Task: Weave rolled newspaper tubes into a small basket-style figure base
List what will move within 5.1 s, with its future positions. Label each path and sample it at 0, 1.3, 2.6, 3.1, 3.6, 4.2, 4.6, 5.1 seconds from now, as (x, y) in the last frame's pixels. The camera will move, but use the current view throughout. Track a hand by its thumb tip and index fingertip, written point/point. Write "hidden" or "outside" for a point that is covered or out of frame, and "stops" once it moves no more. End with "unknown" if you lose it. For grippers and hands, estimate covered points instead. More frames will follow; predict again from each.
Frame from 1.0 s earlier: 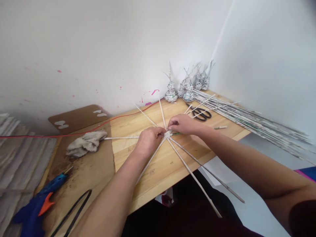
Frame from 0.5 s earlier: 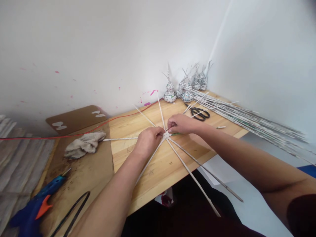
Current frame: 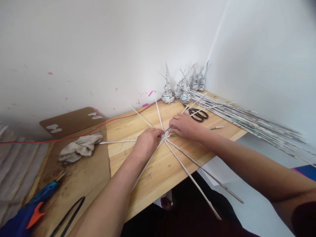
right hand: (171, 130)/(172, 128) (175, 127)/(174, 128) (170, 131)/(169, 132) (172, 133)/(172, 133) (172, 133)/(173, 134) (172, 133)/(176, 134) (169, 133)/(175, 133) (170, 135)/(170, 135)

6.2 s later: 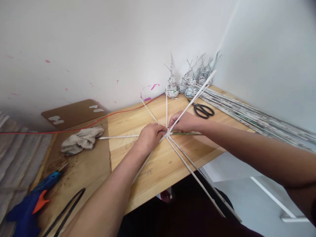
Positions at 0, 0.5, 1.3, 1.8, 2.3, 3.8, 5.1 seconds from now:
left hand: (165, 132)/(168, 132) (166, 132)/(168, 131) (166, 137)/(171, 130) (166, 136)/(170, 131) (166, 137)/(170, 132) (169, 128)/(174, 128) (170, 128)/(171, 129)
right hand: (171, 130)/(170, 129) (171, 130)/(170, 130) (171, 130)/(176, 134) (178, 131)/(174, 132) (182, 134)/(173, 132) (180, 140)/(175, 137) (179, 139)/(175, 137)

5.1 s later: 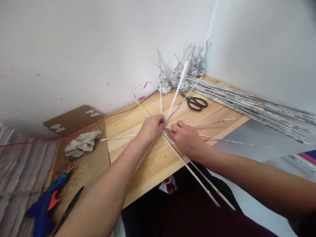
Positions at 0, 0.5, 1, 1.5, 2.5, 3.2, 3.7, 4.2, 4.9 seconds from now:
woven newspaper tube base with spokes: (164, 130) (165, 130) (163, 130) (164, 131) (167, 135) (171, 134) stops
left hand: (163, 124)/(165, 126) (165, 124)/(166, 125) (165, 127)/(166, 126) (164, 125)/(166, 126) (166, 138)/(168, 134) (174, 136)/(172, 134) (174, 135)/(172, 133) (173, 135)/(172, 133) (170, 135)/(173, 133)
right hand: (172, 134)/(169, 133) (172, 135)/(169, 132) (172, 135)/(170, 134) (173, 135)/(170, 134) (196, 161)/(185, 154) (205, 149)/(192, 145) (192, 147)/(185, 142) (187, 138)/(180, 137) (179, 144)/(178, 143)

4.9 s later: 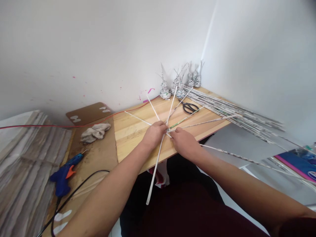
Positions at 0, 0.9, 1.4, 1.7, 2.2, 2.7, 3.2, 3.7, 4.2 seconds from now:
right hand: (173, 137)/(172, 137) (170, 136)/(170, 138) (174, 138)/(168, 134) (174, 140)/(170, 135) (171, 141)/(167, 137) (175, 137)/(171, 135) (176, 135)/(169, 134) (175, 131)/(169, 132) (176, 136)/(174, 136)

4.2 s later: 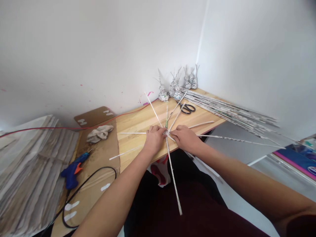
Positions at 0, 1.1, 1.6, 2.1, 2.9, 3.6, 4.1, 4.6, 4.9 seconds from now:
woven newspaper tube base with spokes: (167, 133) (167, 133) (159, 131) stops
left hand: (165, 135)/(166, 130) (165, 127)/(165, 126) (155, 128)/(153, 126) (157, 130)/(158, 129) (159, 132)/(157, 132) (158, 131)/(158, 132) (157, 133)/(158, 132) (156, 132)/(158, 128) (157, 132)/(161, 130)
right hand: (172, 135)/(171, 135) (176, 139)/(171, 137) (164, 129)/(160, 130) (167, 127)/(162, 127) (163, 126)/(159, 127) (165, 125)/(161, 127) (167, 125)/(163, 127) (168, 127)/(165, 130) (168, 128)/(164, 129)

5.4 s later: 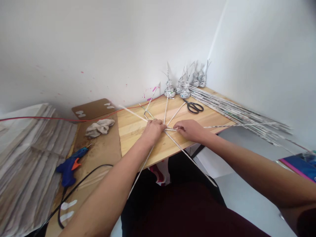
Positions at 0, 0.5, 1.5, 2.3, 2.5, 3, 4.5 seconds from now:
right hand: (179, 128)/(174, 129) (178, 132)/(178, 132) (176, 130)/(176, 130) (174, 132)/(175, 131) (175, 130)/(173, 130) (171, 131)/(172, 135) (158, 153)/(163, 157)

